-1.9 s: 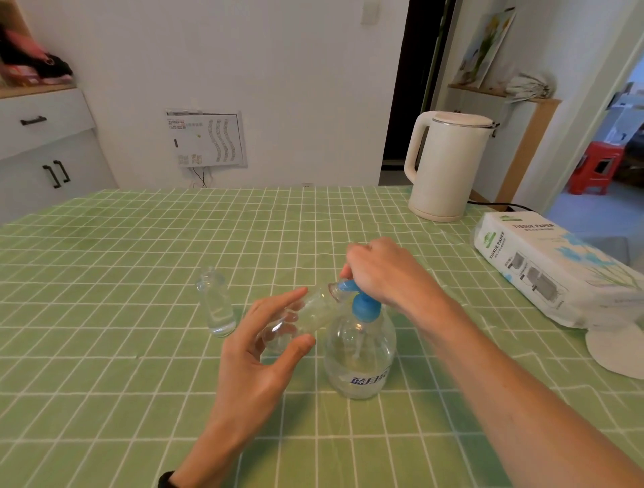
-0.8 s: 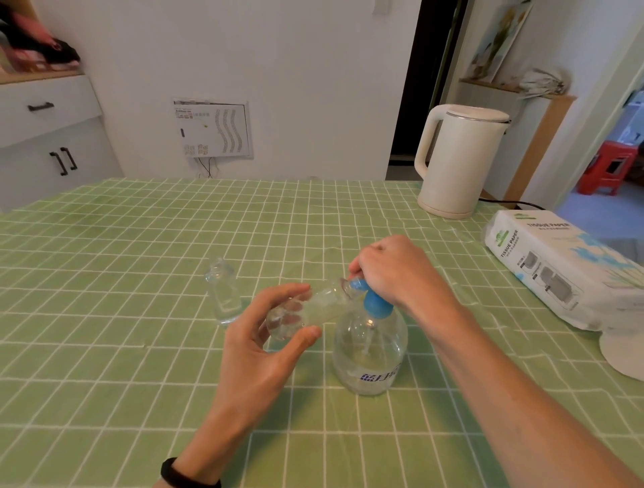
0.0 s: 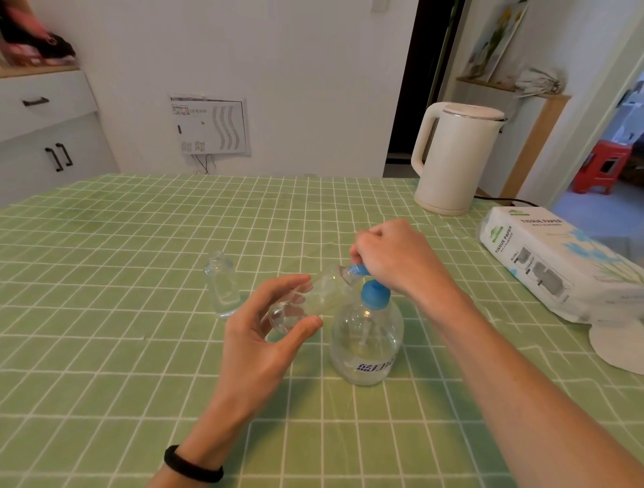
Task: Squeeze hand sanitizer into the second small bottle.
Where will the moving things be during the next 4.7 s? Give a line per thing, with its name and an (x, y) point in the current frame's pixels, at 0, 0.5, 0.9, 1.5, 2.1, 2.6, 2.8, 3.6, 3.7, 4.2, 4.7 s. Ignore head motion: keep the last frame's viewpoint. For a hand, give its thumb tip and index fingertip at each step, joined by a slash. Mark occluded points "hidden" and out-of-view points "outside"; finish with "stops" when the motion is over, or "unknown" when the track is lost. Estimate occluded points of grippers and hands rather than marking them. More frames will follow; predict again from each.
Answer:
right hand: (363, 240)/(358, 258) (361, 246)/(356, 265) (360, 247)/(354, 262) (362, 244)/(356, 260) (362, 246)/(357, 263) (359, 237)/(359, 261) (358, 245)/(355, 265) (359, 243)/(354, 264) (358, 237)/(357, 257) (356, 245)/(350, 269) (355, 245)/(341, 270)

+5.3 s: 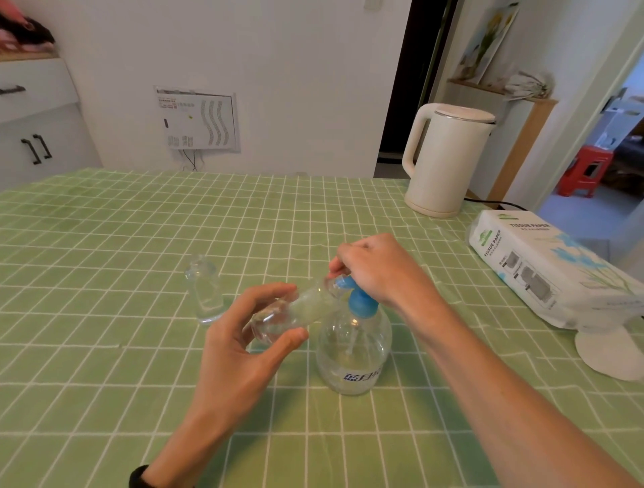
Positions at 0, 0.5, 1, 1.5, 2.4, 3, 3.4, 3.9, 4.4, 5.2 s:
right hand: (340, 256)/(333, 278) (344, 250)/(339, 271) (342, 241)/(346, 262) (345, 246)/(344, 268) (342, 250)/(338, 273) (343, 246)/(330, 271) (344, 241)/(342, 266) (344, 249)/(340, 273) (341, 255)/(337, 278) (346, 246)/(344, 270)

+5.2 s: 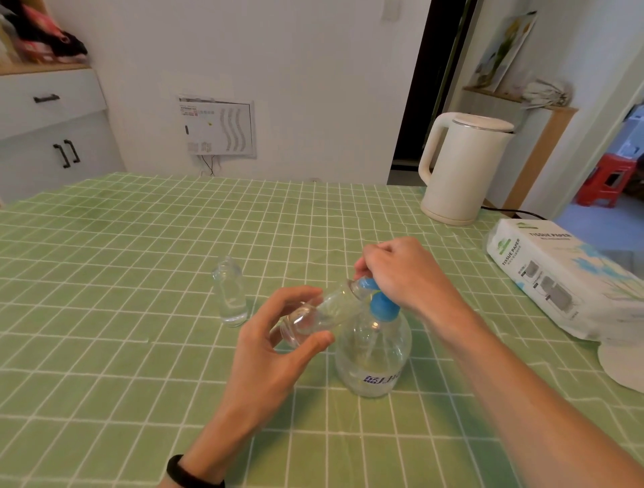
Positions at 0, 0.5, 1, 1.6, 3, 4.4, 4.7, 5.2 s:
right hand: (367, 250)/(364, 274) (368, 261)/(360, 277) (372, 257)/(363, 269) (377, 246)/(367, 253) (365, 252)/(361, 265) (374, 226)/(393, 210) (372, 246)/(380, 234) (373, 232)/(376, 235)

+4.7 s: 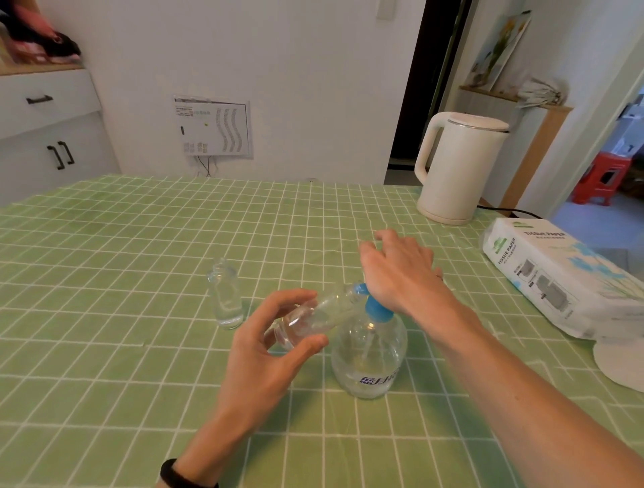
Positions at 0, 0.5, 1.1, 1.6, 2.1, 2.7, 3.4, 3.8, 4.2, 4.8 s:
right hand: (367, 247)/(376, 235) (369, 233)/(372, 236) (369, 233)/(365, 263) (364, 235)/(376, 266) (363, 247)/(379, 270) (364, 246)/(381, 271) (363, 240)/(378, 269) (362, 251)/(377, 278) (363, 248)/(379, 273) (363, 245)/(378, 274)

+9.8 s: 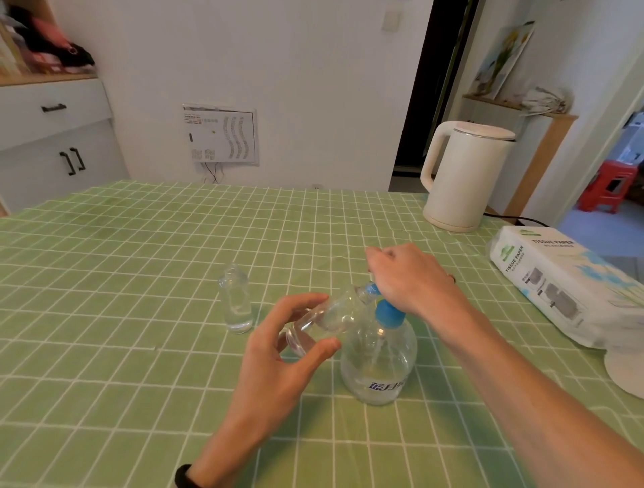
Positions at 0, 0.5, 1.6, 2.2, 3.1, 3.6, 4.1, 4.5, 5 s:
right hand: (373, 251)/(389, 278) (372, 247)/(388, 275) (374, 248)/(389, 280) (375, 250)/(389, 281) (372, 254)/(385, 285) (376, 246)/(385, 281) (384, 248)/(390, 274) (380, 264)/(386, 280) (378, 263)/(375, 287)

